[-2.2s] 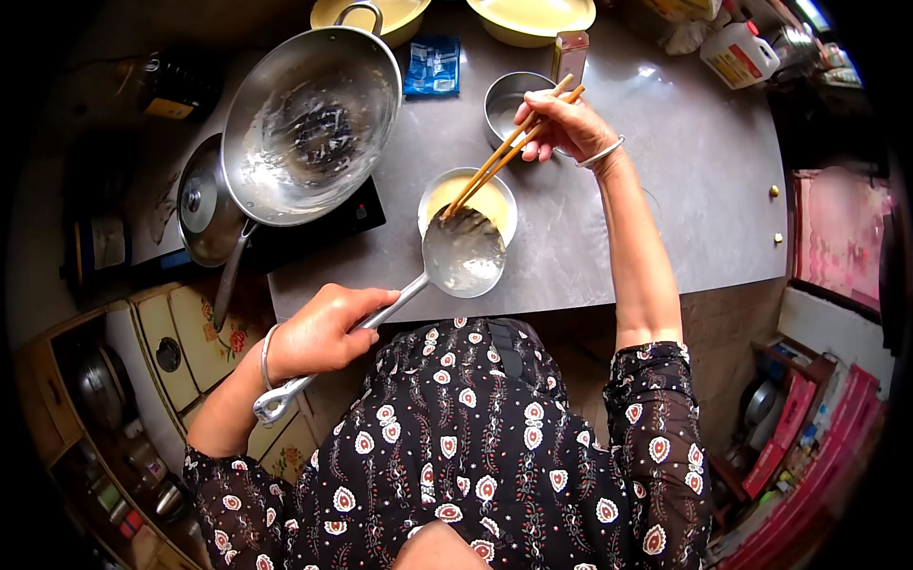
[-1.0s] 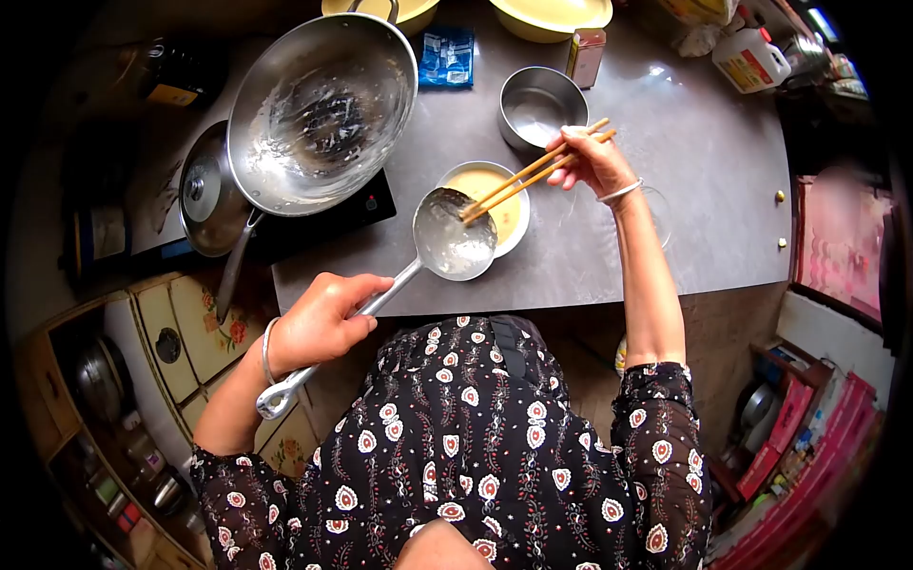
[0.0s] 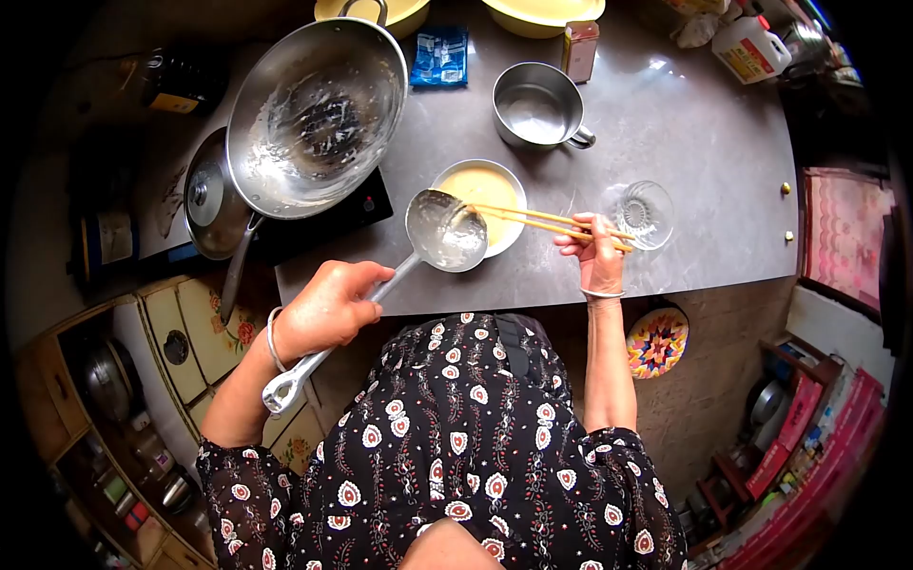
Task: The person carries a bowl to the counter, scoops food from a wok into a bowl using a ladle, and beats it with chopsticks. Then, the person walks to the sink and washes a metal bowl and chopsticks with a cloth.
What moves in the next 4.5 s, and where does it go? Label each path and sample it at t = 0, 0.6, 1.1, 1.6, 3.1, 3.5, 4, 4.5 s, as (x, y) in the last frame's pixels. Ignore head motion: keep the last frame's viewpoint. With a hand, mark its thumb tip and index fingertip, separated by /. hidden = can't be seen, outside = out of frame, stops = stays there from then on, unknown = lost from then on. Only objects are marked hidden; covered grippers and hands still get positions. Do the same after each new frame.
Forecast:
pair of wooden chopsticks: (548, 222) (553, 221) (531, 235) (552, 224) (555, 228) (558, 228) (564, 226) (540, 245)
left hand: (375, 312)/(394, 279) (379, 314)/(395, 285) (379, 314)/(396, 283) (379, 312)/(396, 282) (380, 319)/(389, 281) (377, 321)/(387, 285) (373, 328)/(391, 286) (392, 326)/(392, 296)
right hand: (595, 217)/(575, 219) (599, 220)/(579, 219) (585, 225)/(565, 226) (597, 222)/(578, 221) (604, 231)/(585, 230) (606, 230)/(586, 229) (615, 232)/(594, 230) (601, 251)/(578, 249)

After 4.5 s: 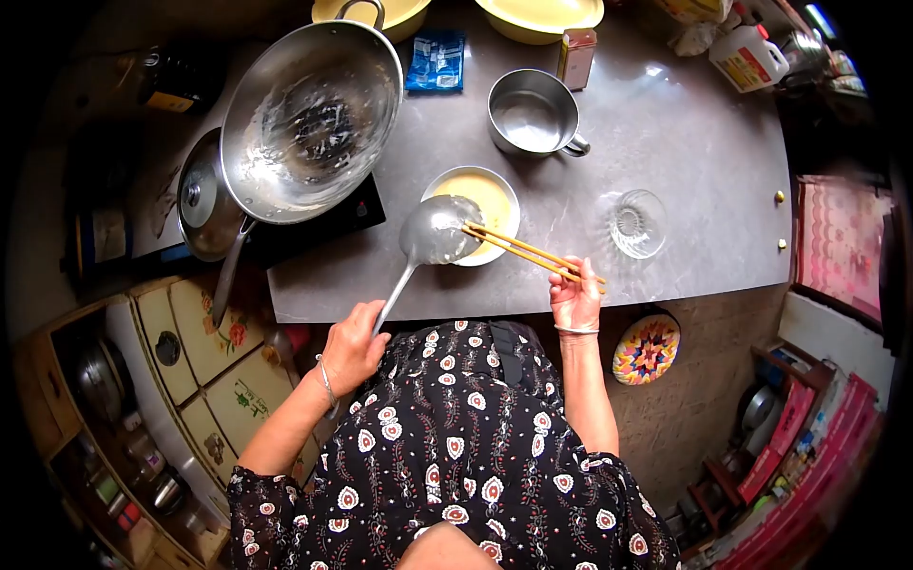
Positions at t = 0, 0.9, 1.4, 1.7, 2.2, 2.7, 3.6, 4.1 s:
pair of wooden chopsticks: (532, 254) (542, 242) (541, 240) (525, 238) (543, 251) (539, 243) (516, 267) (517, 269)
left hand: (383, 334)/(383, 303) (382, 331)/(381, 309) (368, 326)/(371, 309) (365, 326)/(368, 307) (363, 328)/(369, 306) (378, 332)/(378, 307) (385, 329)/(387, 309) (386, 333)/(391, 318)
right hand: (593, 260)/(570, 257) (589, 247)/(568, 242) (585, 242)/(565, 237) (585, 250)/(562, 243) (568, 248)/(552, 243) (590, 256)/(566, 248) (573, 286)/(551, 271) (565, 290)/(547, 274)

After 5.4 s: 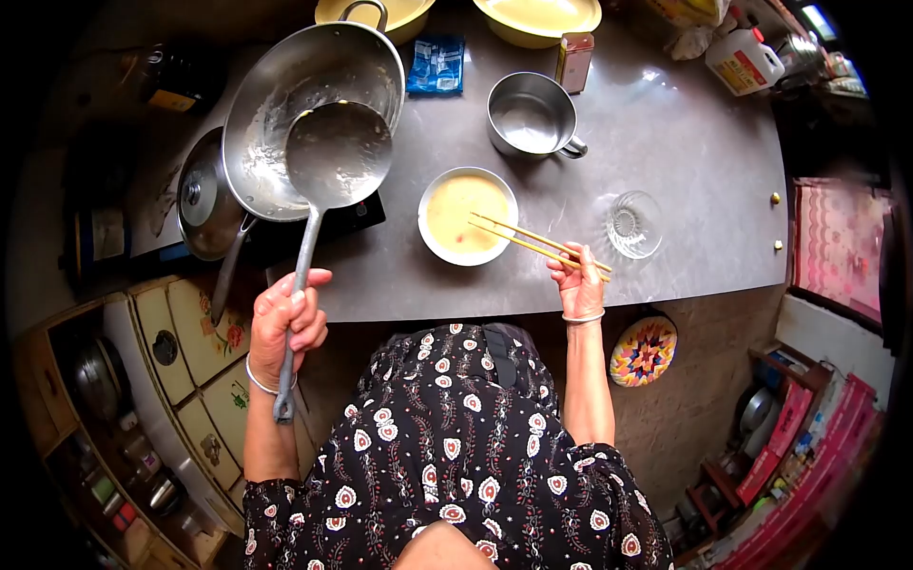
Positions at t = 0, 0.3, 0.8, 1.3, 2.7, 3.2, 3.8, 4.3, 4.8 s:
metal ladle: (314, 221) (286, 211) (276, 190) (274, 181) (292, 157) stops
pair of wooden chopsticks: (542, 244) (540, 245) (606, 397) (498, 239) (338, 128) stops
left hand: (302, 294)/(325, 277) (276, 273)/(301, 255) (263, 226)/(289, 215) (263, 224)/(278, 211) (253, 214)/(262, 223) (251, 197)/(263, 207) (217, 195)/(209, 165) (396, 385)/(407, 364) (492, 374)/(507, 355)
right hand: (590, 248)/(570, 244) (590, 244)/(570, 244) (654, 255)/(607, 311) (547, 169)/(505, 182) (509, 178)/(507, 174) (507, 282)/(507, 276) (483, 382)/(482, 372) (489, 457)/(489, 449) (517, 461)/(518, 452)

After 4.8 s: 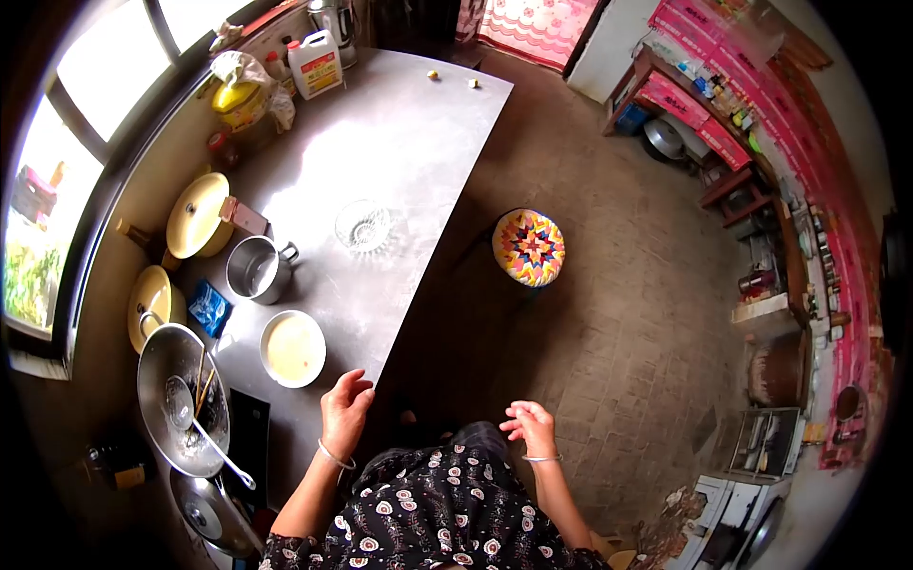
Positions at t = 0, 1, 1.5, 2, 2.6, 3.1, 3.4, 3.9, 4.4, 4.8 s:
small yellow-green fruit: (474, 84) (474, 84) (474, 84) (468, 82) (687, 80) hidden hidden hidden hidden hidden
left hand: (370, 391)/(364, 374) (480, 154)/(479, 139) (471, 92)/(476, 74) (475, 91)/(476, 91) (676, 79)/(689, 87) (825, 281)/(827, 298) (804, 331)/(800, 345) (778, 314)/(774, 322) (789, 359)/(784, 364) (784, 366)/(778, 369)
right hand: (518, 409)/(512, 404) (590, 293)/(586, 305) (579, 261)/(576, 270) (581, 279)/(575, 288) (583, 304)/(581, 314) (643, 389)/(635, 395) (664, 408)/(654, 412) (709, 399)/(703, 401) (730, 422)/(726, 421) (751, 425)/(748, 425)

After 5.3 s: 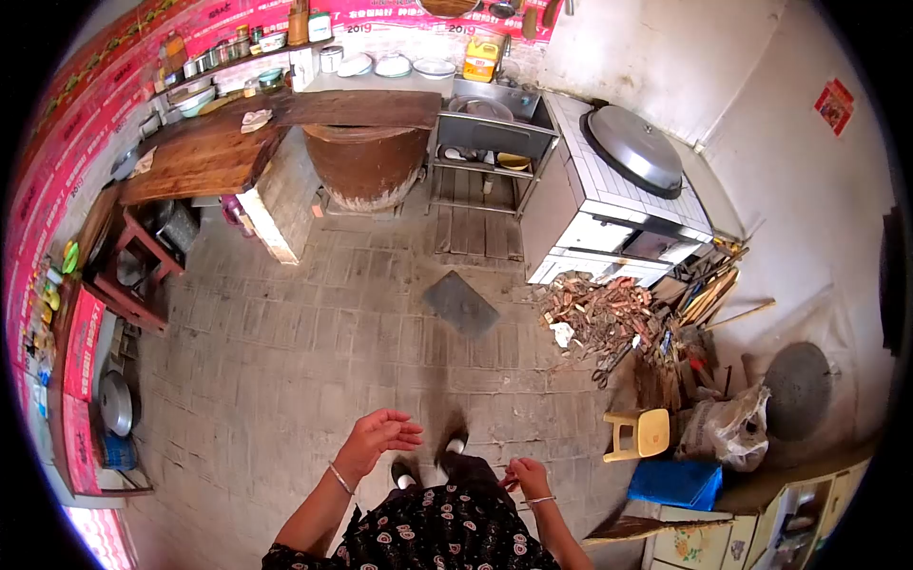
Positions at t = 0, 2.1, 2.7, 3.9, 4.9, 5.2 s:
left hand: (397, 423)/(406, 419) (483, 122)/(484, 129) (489, 123)/(489, 131) (425, 157)/(424, 160) (458, 165)/(455, 167) (467, 168)/(465, 169)
right hand: (511, 460)/(507, 470) (566, 184)/(570, 179) (568, 182)/(577, 179) (438, 174)/(436, 174) (440, 186)/(438, 186) (441, 186)/(440, 186)

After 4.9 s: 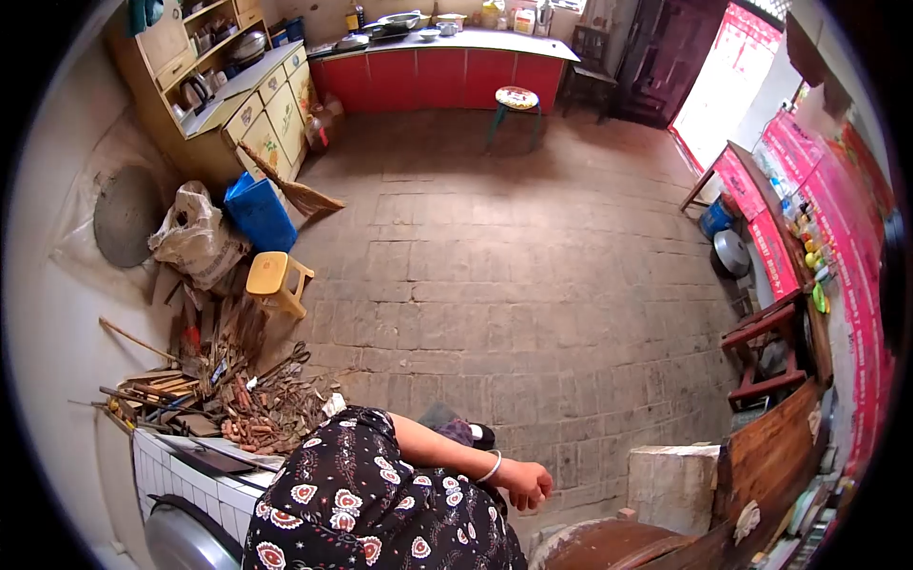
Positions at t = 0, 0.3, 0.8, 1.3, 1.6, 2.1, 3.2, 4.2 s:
left hand: (539, 501)/(540, 502) (525, 502)/(525, 503) (513, 404)/(517, 410) (457, 281)/(466, 288) (431, 224)/(439, 231) (406, 165)/(411, 174) (375, 80)/(378, 85) (305, 58)/(300, 58)
right hand: (524, 525)/(524, 528) (522, 526)/(521, 530) (522, 481)/(522, 489) (519, 434)/(523, 442) (531, 365)/(532, 371) (501, 220)/(501, 226) (450, 119)/(451, 122) (383, 79)/(384, 81)

